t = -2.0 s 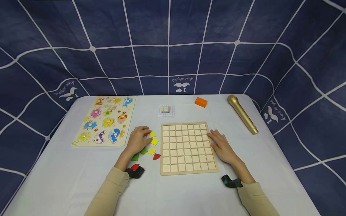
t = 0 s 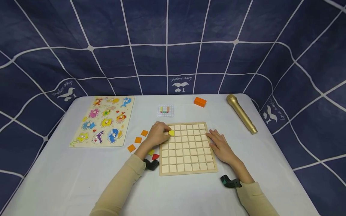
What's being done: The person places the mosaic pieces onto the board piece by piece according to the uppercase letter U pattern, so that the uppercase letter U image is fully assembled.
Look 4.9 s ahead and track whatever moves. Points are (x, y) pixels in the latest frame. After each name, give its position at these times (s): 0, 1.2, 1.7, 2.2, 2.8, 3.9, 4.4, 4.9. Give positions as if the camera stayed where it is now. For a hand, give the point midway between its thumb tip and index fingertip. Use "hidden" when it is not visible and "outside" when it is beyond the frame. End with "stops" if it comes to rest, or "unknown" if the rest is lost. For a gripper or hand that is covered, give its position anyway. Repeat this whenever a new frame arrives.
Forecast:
yellow square tile: (153, 142) (153, 142) (153, 142) (154, 142) (154, 139) (172, 139) stops
left hand: (168, 134) (150, 139) (150, 141) (151, 143) (151, 141) (169, 140) (160, 137) (147, 146)

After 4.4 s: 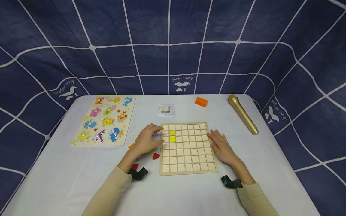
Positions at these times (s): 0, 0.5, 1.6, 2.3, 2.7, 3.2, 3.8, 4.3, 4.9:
yellow square tile: (151, 152) (151, 152) (151, 152) (151, 150) (154, 146) (171, 145) stops
left hand: (161, 136) (147, 145) (148, 152) (149, 153) (152, 149) (169, 147) (166, 144) (138, 149) (132, 166)

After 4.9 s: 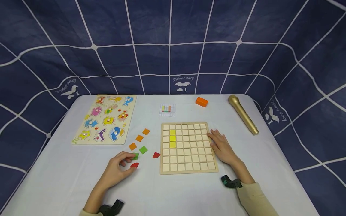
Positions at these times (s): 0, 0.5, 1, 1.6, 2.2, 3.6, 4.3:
red quarter-circle tile: (135, 165) (135, 165) (135, 166) (136, 167) (163, 151) (174, 151) (174, 152)
left hand: (132, 165) (133, 167) (134, 169) (134, 170) (162, 154) (172, 154) (140, 148)

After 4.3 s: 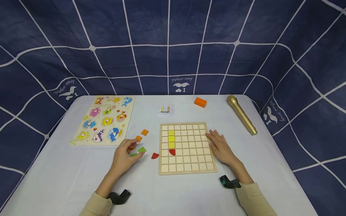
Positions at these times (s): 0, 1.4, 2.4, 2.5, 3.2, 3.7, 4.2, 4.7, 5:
green square tile: (142, 150) (142, 150) (162, 146) (169, 147) (179, 151) stops
left hand: (138, 149) (138, 153) (160, 149) (166, 149) (178, 153) (173, 152) (138, 151) (130, 157) (131, 160)

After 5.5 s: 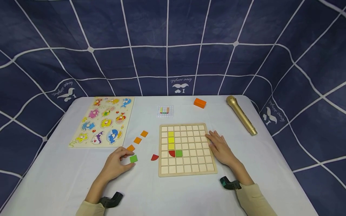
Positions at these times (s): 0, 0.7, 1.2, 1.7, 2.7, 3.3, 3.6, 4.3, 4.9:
green square tile: (134, 158) (133, 158) (146, 155) (179, 150) (186, 153) stops
left hand: (130, 162) (130, 162) (143, 159) (177, 153) (177, 152) (153, 156) stops

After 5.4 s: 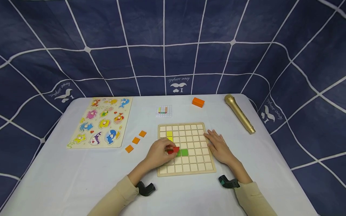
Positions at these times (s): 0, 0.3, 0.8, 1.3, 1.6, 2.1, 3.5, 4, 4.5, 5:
red quarter-circle tile: (176, 149) (189, 151) stops
orange square tile: (129, 149) (129, 149) (129, 149) (129, 149) (129, 149) (129, 149) (129, 149) (129, 149) (148, 145) (187, 141)
left hand: (174, 153) (187, 154) (190, 154) (190, 154) (190, 154) (153, 144) (127, 151) (127, 151) (148, 147) (187, 144)

